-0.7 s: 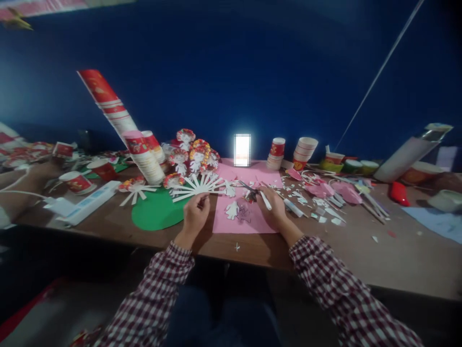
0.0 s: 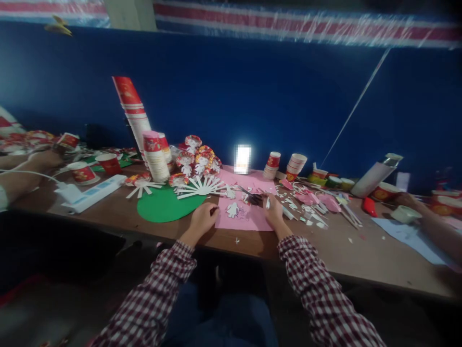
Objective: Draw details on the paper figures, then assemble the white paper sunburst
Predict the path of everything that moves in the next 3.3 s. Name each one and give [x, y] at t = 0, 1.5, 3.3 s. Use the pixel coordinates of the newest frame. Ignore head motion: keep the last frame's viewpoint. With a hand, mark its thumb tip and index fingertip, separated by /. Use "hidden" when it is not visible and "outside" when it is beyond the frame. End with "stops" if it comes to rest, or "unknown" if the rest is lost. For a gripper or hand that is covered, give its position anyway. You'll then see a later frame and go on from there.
left hand: [217, 210]/[219, 209] [218, 211]/[220, 211] [259, 241]/[263, 228]

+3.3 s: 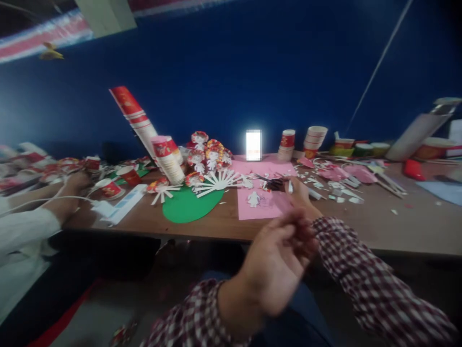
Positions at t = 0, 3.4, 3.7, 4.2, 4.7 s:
left hand: [297, 230]/[298, 217] [351, 300]/[367, 293] [254, 234]/[258, 233] [227, 199]/[228, 193] [228, 196]/[225, 189]

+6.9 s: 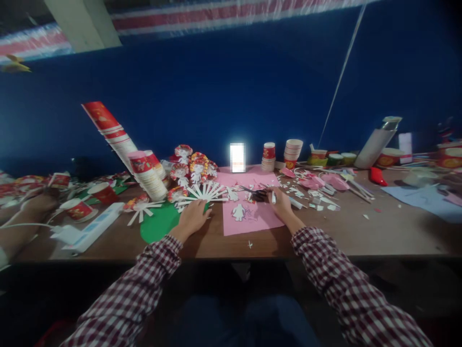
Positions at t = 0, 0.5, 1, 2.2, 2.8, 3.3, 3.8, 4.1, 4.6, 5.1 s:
white marker pen: [274, 197] [275, 197] [271, 199] [270, 196] [262, 197] [265, 196] [267, 198] [268, 198] [268, 198] [263, 207]
left hand: [209, 210]/[208, 204] [211, 210]/[208, 204] [230, 197]/[230, 193] [229, 189]/[229, 186] [227, 189]/[227, 186] [225, 192]/[224, 189] [224, 197]/[223, 194] [225, 199]/[223, 196] [225, 199]/[224, 196] [229, 213]/[232, 210]
right hand: [270, 194]/[267, 191] [269, 195]/[267, 192] [268, 194]/[266, 191] [265, 189]/[262, 185] [260, 193]/[256, 183] [263, 194]/[261, 183] [267, 193]/[264, 184] [267, 192]/[265, 185] [268, 192]/[264, 185] [260, 201]/[255, 193]

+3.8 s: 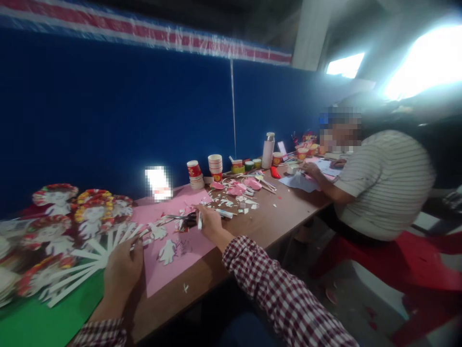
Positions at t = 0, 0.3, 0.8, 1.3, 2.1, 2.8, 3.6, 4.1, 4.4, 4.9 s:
white marker pen: [199, 220] [201, 220] [200, 220] [195, 233] [194, 224] [186, 230] stops
left hand: [141, 243]/[141, 238] [142, 245]/[142, 240] [143, 245]/[144, 240] [150, 262]/[155, 255] [164, 251]/[172, 250] [166, 255]/[174, 251] stops
right hand: [198, 215]/[194, 206] [198, 214]/[195, 207] [198, 214]/[194, 207] [190, 228]/[182, 221] [180, 234]/[182, 234] [176, 245]/[176, 246] [175, 245]/[178, 249] stops

